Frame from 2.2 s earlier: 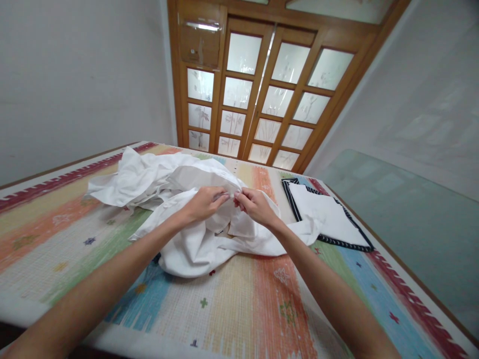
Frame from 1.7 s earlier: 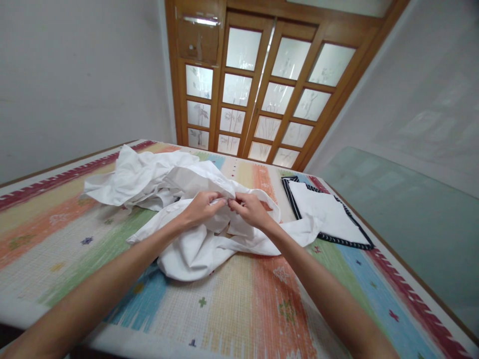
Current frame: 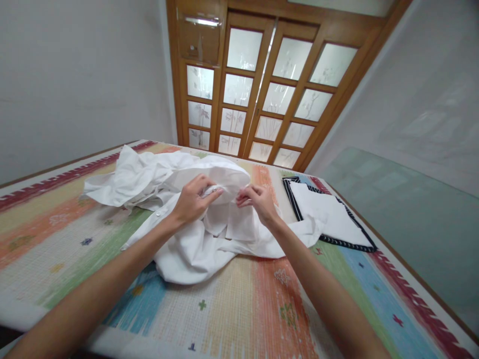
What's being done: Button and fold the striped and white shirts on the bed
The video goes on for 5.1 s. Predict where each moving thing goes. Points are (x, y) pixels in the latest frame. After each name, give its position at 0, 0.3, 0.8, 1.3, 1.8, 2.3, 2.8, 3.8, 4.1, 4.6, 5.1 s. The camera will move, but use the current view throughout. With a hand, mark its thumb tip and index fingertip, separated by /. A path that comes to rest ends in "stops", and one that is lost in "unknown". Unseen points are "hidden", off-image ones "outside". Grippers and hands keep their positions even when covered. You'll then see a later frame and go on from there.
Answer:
white shirt: (213, 224) (211, 220) (213, 234) (214, 234) (211, 237) (211, 241) (212, 238) (223, 222) (217, 237) (175, 175) (105, 68)
left hand: (222, 190)/(216, 193) (218, 185)/(214, 186) (219, 204)/(231, 196) (230, 208)/(230, 207) (231, 210)/(232, 213) (226, 215)/(229, 217) (225, 213)/(225, 215) (199, 221)/(197, 184) (213, 240)/(220, 197) unknown
right hand: (239, 187)/(240, 197) (232, 191)/(236, 204) (231, 199)/(232, 206) (233, 205)/(237, 212) (231, 208)/(235, 215) (232, 211)/(235, 218) (230, 208)/(231, 216) (270, 192)/(270, 182) (228, 257)/(217, 231) (271, 211)/(262, 186) (265, 227)/(260, 217)

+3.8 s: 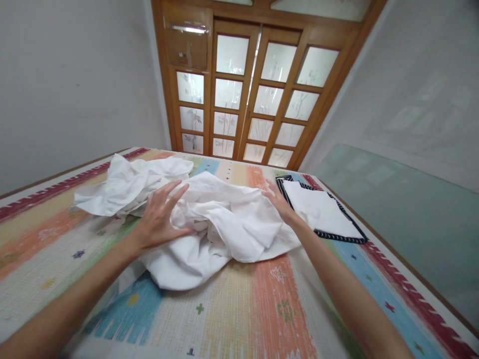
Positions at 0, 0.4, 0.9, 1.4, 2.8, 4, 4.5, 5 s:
white shirt: (217, 224) (212, 240) (167, 182) (89, 80) (120, 179) stops
white shirt: (322, 210) (322, 210) (322, 210) (322, 210) (321, 200) (239, 209) (235, 220) (244, 237)
left hand: (194, 225)/(190, 188) (209, 243)/(214, 200) unknown
right hand: (263, 192)/(262, 183) (224, 259)/(212, 234) (263, 211)/(253, 187) (259, 227)/(254, 217) (339, 166)/(330, 169) (275, 183)/(275, 182) (311, 171)/(313, 180) (243, 205)/(246, 212)

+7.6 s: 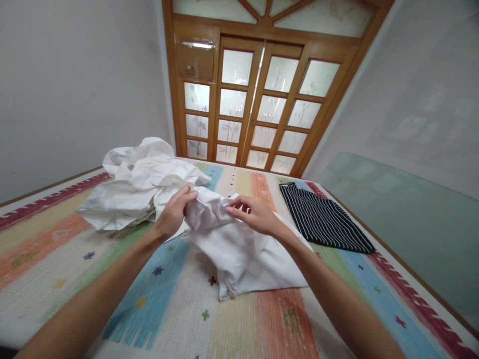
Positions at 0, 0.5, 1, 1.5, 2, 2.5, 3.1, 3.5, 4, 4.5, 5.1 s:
white shirt: (241, 249) (243, 255) (245, 255) (244, 255) (246, 237) (245, 244) (246, 249) (246, 251) (244, 246) (244, 238) (243, 247)
left hand: (197, 194)/(195, 201) (209, 212)/(211, 215) (221, 212)/(217, 220) (225, 218)/(227, 226) (202, 203)/(206, 197) (236, 211)/(236, 214) (235, 211)/(238, 218) (234, 214)/(239, 220) (227, 215)/(231, 217) (215, 201)/(221, 196) (239, 206)/(240, 210)
right hand: (229, 209)/(230, 212) (224, 211)/(224, 218) (224, 212)/(224, 218) (227, 212)/(227, 219) (267, 181)/(267, 186) (250, 186)/(249, 191) (240, 208)/(244, 214) (235, 214)/(237, 218) (255, 200)/(256, 204) (265, 178)/(265, 184) (241, 208)/(241, 212)

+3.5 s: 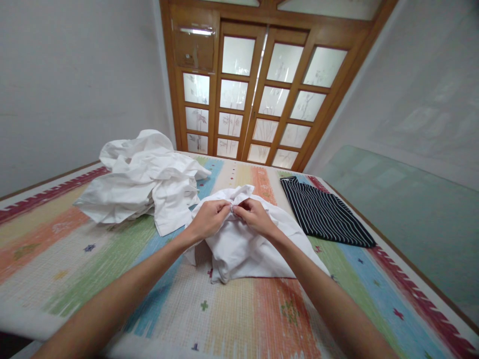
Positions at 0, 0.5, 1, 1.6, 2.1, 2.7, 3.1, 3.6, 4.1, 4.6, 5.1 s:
white shirt: (245, 244) (243, 240) (242, 232) (242, 240) (224, 207) (213, 209) (212, 194) (218, 215) (224, 230) (224, 232) (232, 209)
left hand: (232, 207)/(238, 214) (225, 209)/(230, 210) (213, 195)/(219, 190) (238, 200)/(239, 204) (218, 164)/(218, 166) (221, 174)/(221, 173) (180, 151)/(178, 153) (218, 177)/(217, 179) (243, 206)/(246, 211) (242, 208)/(247, 212) (206, 171)/(204, 171)
right hand: (234, 207)/(235, 212) (255, 193)/(255, 198) (264, 170)/(265, 177) (240, 201)/(240, 205) (247, 215)/(247, 217) (245, 203)/(245, 202) (281, 195)/(280, 199) (265, 193)/(265, 191) (244, 203)/(251, 212) (243, 207)/(248, 215) (288, 158)/(281, 168)

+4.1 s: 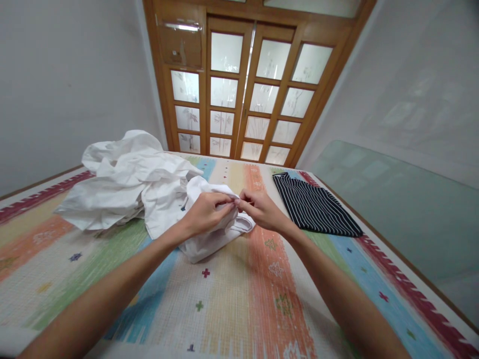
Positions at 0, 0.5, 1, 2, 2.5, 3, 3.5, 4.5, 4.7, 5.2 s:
white shirt: (216, 229) (216, 232) (223, 208) (225, 228) (226, 230) (226, 227) (217, 224) (208, 212) (204, 220) (105, 96)
left hand: (234, 204)/(238, 210) (233, 206)/(238, 210) (194, 171)/(193, 171) (228, 212)/(226, 214) (227, 216)/(232, 222) (220, 215)/(222, 215) (171, 182)/(171, 183) (205, 254)/(204, 205) (210, 225)/(217, 199) (131, 104)/(76, 61)
right hand: (235, 202)/(242, 210) (235, 206)/(240, 213) (276, 154)/(271, 164) (226, 208)/(230, 219) (226, 212)/(233, 223) (245, 200)/(248, 209) (258, 195)/(260, 189) (233, 209)/(228, 208) (210, 227)/(199, 223) (274, 202)/(270, 197)

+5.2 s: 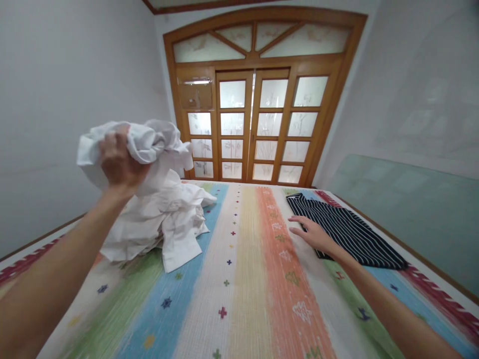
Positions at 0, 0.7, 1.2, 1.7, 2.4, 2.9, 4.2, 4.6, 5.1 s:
white shirt: (142, 150) (154, 206) stops
black shirt with white stripes: (346, 231) (334, 234) (281, 262) (277, 261) (266, 269) (260, 274) (247, 210) (249, 240) (251, 232)
left hand: (160, 153)/(127, 130) (191, 219)/(190, 203) (251, 252)/(250, 236) (249, 254)/(248, 240) (232, 234)/(239, 240) (226, 232)/(223, 220) (211, 158)/(207, 156) (213, 211)/(217, 203) (221, 248)/(222, 249)
right hand: (291, 228)/(286, 222) (303, 236)/(301, 237) (291, 238)/(287, 232) (286, 231)/(288, 229) (242, 259)/(253, 267) (246, 232)/(246, 234) unknown

